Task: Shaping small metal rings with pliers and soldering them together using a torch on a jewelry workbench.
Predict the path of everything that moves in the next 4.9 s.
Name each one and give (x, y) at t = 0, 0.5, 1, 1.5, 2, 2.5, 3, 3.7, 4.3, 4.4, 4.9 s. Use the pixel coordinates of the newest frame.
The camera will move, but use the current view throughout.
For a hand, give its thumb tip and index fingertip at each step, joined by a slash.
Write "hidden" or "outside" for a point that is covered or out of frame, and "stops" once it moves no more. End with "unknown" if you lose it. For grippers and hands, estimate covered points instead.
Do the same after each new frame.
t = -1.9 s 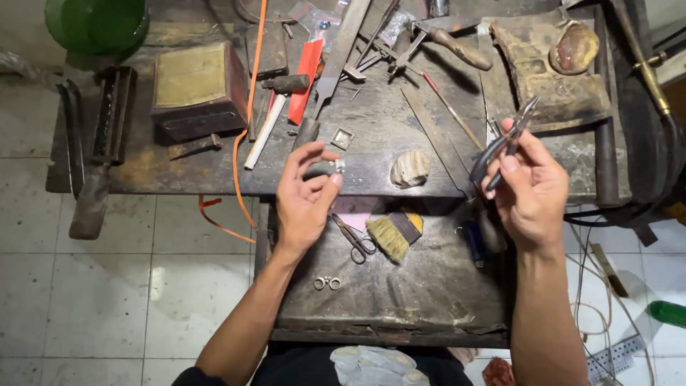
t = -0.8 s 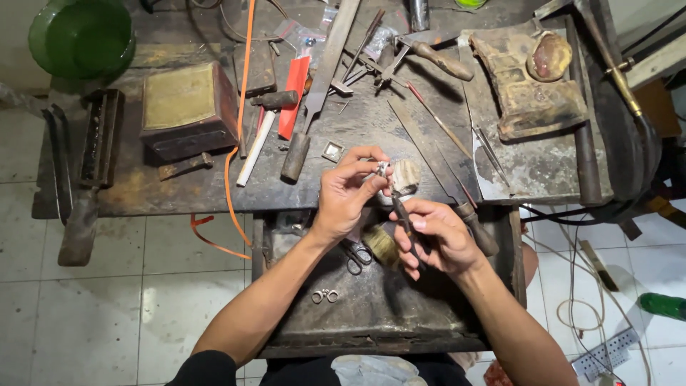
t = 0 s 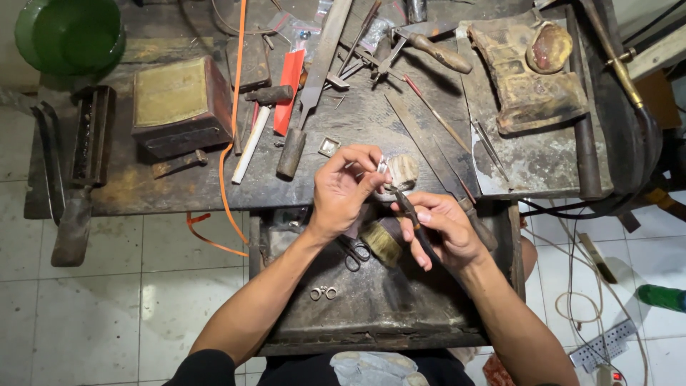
black-handled pliers: (413, 219) (421, 205) (405, 213) stops
silver ring with setting: (383, 166) (383, 162) (389, 165) (394, 169) (395, 172) (396, 174) (396, 174) (394, 178) stops
left hand: (380, 173)/(373, 167) (381, 172)/(382, 159) (387, 176)/(383, 157) (394, 177)/(394, 154) (394, 179)/(398, 154) (393, 180)/(398, 157) (394, 182)/(397, 158) (392, 187)/(396, 166) stops
right hand: (420, 216)/(398, 209) (424, 215)/(403, 207) (413, 210)/(391, 215) (408, 213)/(387, 215) (409, 213)/(384, 211) (408, 213)/(386, 211) (409, 210)/(386, 212) (408, 216)/(384, 217) stops

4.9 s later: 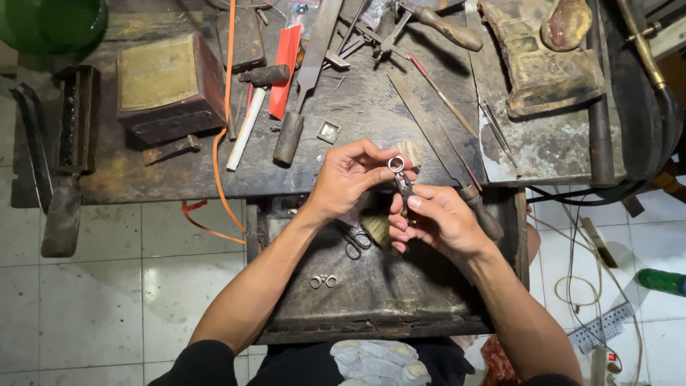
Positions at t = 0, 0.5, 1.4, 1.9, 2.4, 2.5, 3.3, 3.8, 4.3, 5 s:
left hand: (396, 174)/(399, 155) (395, 176)/(398, 155) (396, 175)/(396, 159) (397, 175)/(398, 157) (398, 176)/(396, 158) (398, 177)/(397, 159) (401, 174)/(400, 149) (399, 171)/(399, 148) (395, 167)/(397, 145) (391, 157)/(395, 133)
right hand: (408, 199)/(388, 209) (410, 199)/(389, 209) (410, 200)/(393, 212) (409, 198)/(389, 208) (409, 201)/(395, 212) (409, 200)/(394, 213) (406, 196)/(395, 207) (407, 192)/(395, 207) (405, 192)/(394, 204) (404, 197)/(383, 190)

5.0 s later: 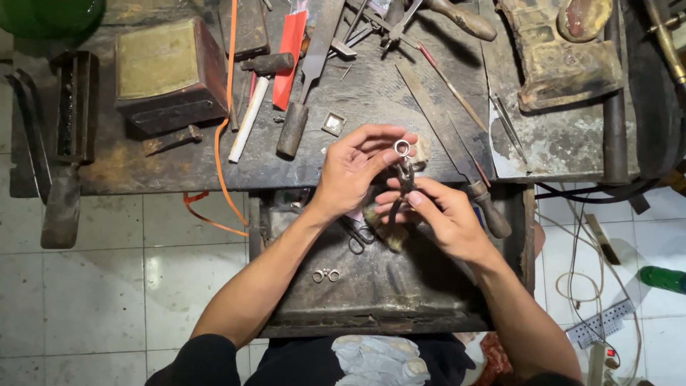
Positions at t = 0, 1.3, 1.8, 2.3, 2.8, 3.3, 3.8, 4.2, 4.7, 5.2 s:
black-handled pliers: (405, 191) (409, 195) (415, 194) (418, 192) (419, 192) (419, 192) (420, 192) (420, 192) (418, 192) (404, 198)
left hand: (400, 152)/(404, 127) (403, 158)/(410, 138) (405, 161)/(411, 141) (405, 162)/(411, 142) (404, 161)/(410, 142) (405, 162)/(410, 143) (407, 162)/(411, 141) (408, 163)/(413, 140) (410, 164)/(414, 140) (400, 152)/(406, 139)
right hand: (412, 193)/(389, 186) (418, 194)/(393, 189) (420, 192)/(398, 198) (417, 189)/(402, 202) (418, 188)/(403, 203) (419, 188)/(407, 202) (420, 189)/(408, 204) (419, 188)/(405, 203) (417, 189)/(404, 204) (414, 198)/(386, 193)

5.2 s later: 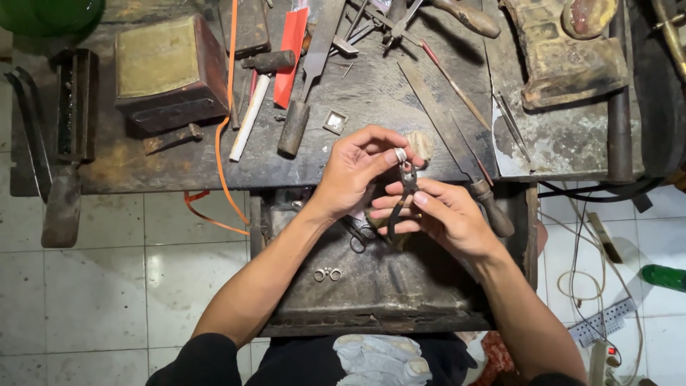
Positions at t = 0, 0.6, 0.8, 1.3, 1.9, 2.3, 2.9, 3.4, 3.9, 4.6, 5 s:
right hand: (416, 197)/(388, 192) (422, 199)/(395, 196) (421, 200)/(393, 198) (420, 194)/(397, 205) (417, 192)/(404, 210) (417, 193)/(405, 210) (417, 192)/(407, 210) (416, 192)/(407, 210) (417, 187)/(404, 203) (421, 193)/(394, 186) (417, 197)/(391, 193)

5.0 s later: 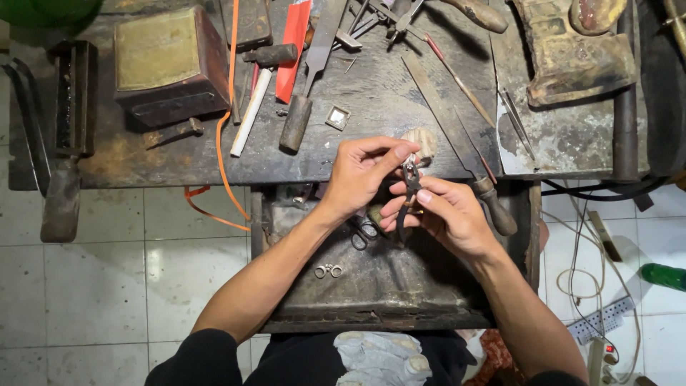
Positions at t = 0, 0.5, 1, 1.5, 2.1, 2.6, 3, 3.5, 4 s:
black-handled pliers: (409, 196) (412, 197) (417, 195) (420, 189) (422, 191) (424, 192) (425, 193) (420, 199) (427, 192)
left hand: (408, 146)/(414, 142) (412, 151)/(417, 149) (413, 153)/(417, 150) (408, 146)/(419, 135) (414, 162)/(421, 143) (417, 167)/(422, 149) (415, 169)/(421, 149) (410, 153)/(425, 145) (413, 161)/(420, 148)
right hand: (420, 195)/(394, 190) (423, 193)/(400, 194) (422, 193)/(400, 204) (425, 188)/(403, 198) (427, 188)/(400, 191) (428, 190)/(405, 200) (430, 195)/(408, 204) (434, 201)/(404, 197) (442, 192)/(411, 188)

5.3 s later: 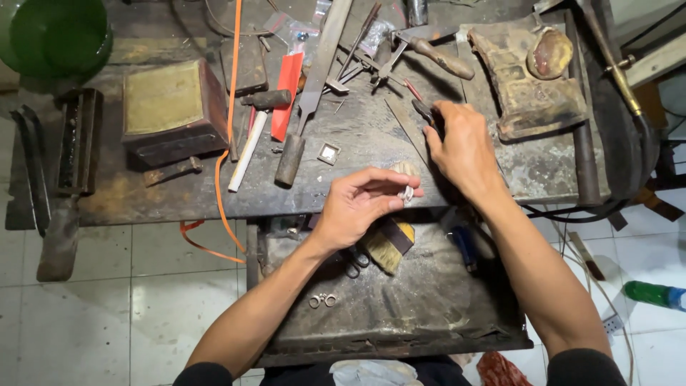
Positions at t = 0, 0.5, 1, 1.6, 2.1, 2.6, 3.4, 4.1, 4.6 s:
black-handled pliers: (427, 116) (438, 125) stops
silver ring with setting: (407, 195) (411, 204) (407, 209) (403, 202) (541, 110) (533, 107) stops
left hand: (408, 204)/(410, 176) (407, 204)/(410, 190) (401, 203)/(401, 205) (398, 194)/(400, 196) (401, 195)/(399, 167) (405, 201)/(406, 174) (343, 316)/(340, 321) (327, 339)/(314, 329) (321, 338)/(318, 321)
right hand: (431, 132)/(434, 110) (421, 214)/(418, 200) (423, 207)/(420, 206) (413, 200)/(412, 202) (550, 109)/(548, 110) (544, 112)/(546, 105) (502, 351)/(527, 325) outside/(466, 375) (575, 312)/(567, 330)

